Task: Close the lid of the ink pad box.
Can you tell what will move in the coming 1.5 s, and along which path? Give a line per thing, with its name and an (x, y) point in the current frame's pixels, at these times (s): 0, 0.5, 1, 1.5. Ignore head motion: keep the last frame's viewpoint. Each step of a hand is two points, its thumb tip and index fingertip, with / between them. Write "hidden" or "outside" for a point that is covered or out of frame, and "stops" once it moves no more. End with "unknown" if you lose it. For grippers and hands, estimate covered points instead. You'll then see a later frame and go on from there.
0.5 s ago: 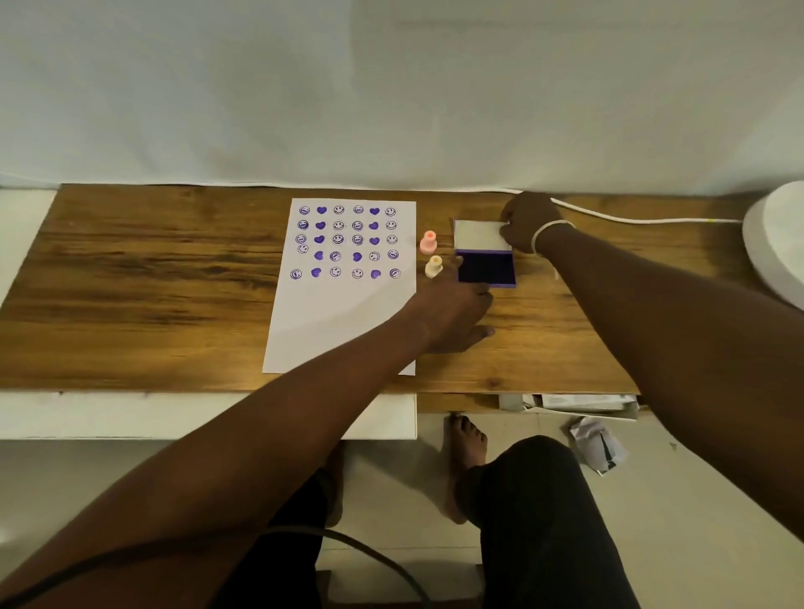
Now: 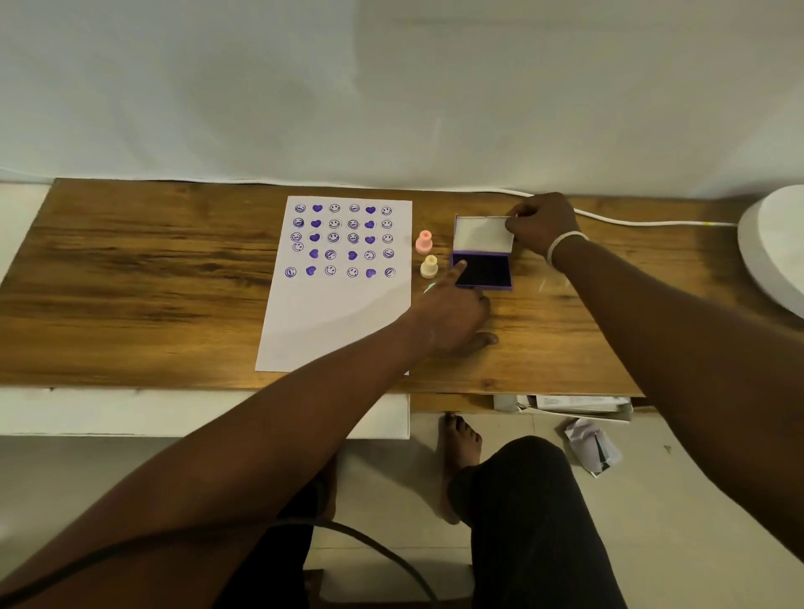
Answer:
white hinged ink pad lid: (484, 234) (482, 256) stops
right hand: (512, 223)/(509, 222) (507, 282)/(505, 265) (510, 292)/(501, 271) (511, 287)/(502, 268)

